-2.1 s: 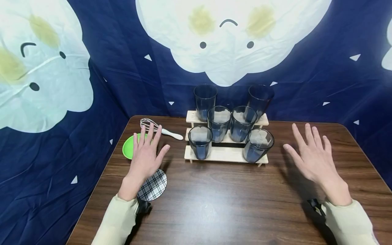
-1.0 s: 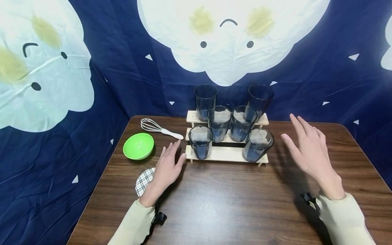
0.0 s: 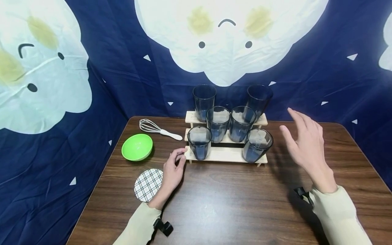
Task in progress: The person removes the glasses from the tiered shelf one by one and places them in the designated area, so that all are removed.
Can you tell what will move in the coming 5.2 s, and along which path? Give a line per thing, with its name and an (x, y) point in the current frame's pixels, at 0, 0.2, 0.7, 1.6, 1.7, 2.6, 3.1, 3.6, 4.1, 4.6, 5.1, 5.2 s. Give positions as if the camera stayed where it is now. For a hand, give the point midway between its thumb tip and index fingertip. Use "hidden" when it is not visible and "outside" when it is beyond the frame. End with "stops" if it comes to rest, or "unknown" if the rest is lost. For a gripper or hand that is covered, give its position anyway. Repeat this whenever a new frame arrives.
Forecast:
dark blue translucent drinking glass: (257, 102) (257, 102) (257, 102) (257, 102) (257, 102) (257, 102) (257, 102) (257, 102) (259, 102) (262, 102) (269, 99) (271, 99)
right hand: (281, 118) (279, 116) (275, 104) (267, 91) (265, 90) (254, 90) (253, 91) (253, 91) (254, 90) (257, 89) (266, 86) (268, 86)

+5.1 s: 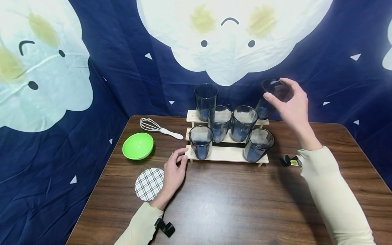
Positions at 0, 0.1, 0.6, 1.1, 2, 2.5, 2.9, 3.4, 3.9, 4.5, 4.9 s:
dark blue translucent drinking glass: (271, 99) (274, 99) (283, 101) (293, 104) (290, 116) (290, 119) (288, 119) (287, 122) (285, 123) (284, 125) (284, 127)
right hand: (268, 86) (271, 86) (283, 87) (291, 92) (289, 106) (289, 110) (287, 111) (285, 114) (283, 116) (282, 118) (282, 119)

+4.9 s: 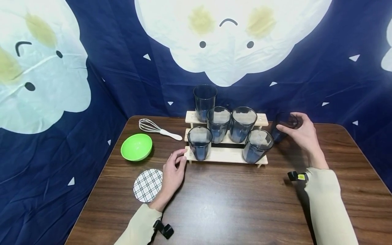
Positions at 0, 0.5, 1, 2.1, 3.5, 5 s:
right hand: (281, 120) (281, 120) (281, 120) (285, 116) (279, 110) (252, 110)

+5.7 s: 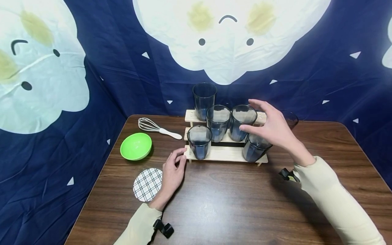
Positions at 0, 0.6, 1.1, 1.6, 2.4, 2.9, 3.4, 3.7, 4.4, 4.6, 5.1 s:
dark blue translucent drinking glass: (242, 123) (242, 123) (242, 123) (242, 123) (243, 120) (244, 118) (245, 113) (247, 110) (252, 104) (253, 103) (257, 102)
right hand: (240, 113) (238, 115) (237, 115) (238, 115) (239, 112) (240, 109) (241, 103) (242, 100) (248, 91) (249, 89) (255, 86)

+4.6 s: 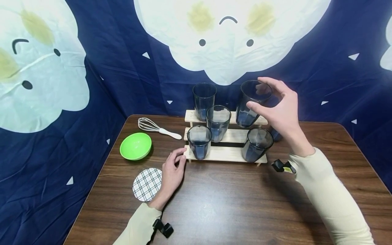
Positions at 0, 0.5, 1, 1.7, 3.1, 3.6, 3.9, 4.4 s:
dark blue translucent drinking glass: (252, 103) (257, 102) (263, 102) (280, 107) (304, 114) (314, 116) (318, 115) (321, 115)
right hand: (249, 90) (255, 87) (262, 87) (281, 92) (305, 103) (315, 104) (320, 104) (324, 104)

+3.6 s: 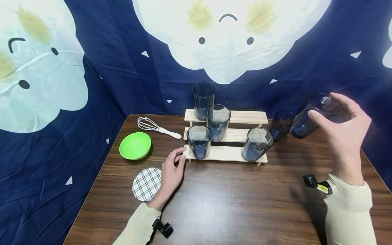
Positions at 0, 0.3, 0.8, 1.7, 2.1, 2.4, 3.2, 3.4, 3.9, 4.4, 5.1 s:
dark blue translucent drinking glass: (315, 115) (319, 114) (323, 114) (328, 113) (328, 113) (326, 116) (319, 118) (317, 120) (312, 123) (307, 125) (305, 127)
right hand: (316, 104) (322, 103) (326, 103) (331, 103) (331, 104) (329, 105) (321, 110) (320, 110) (315, 113) (308, 118) (307, 119)

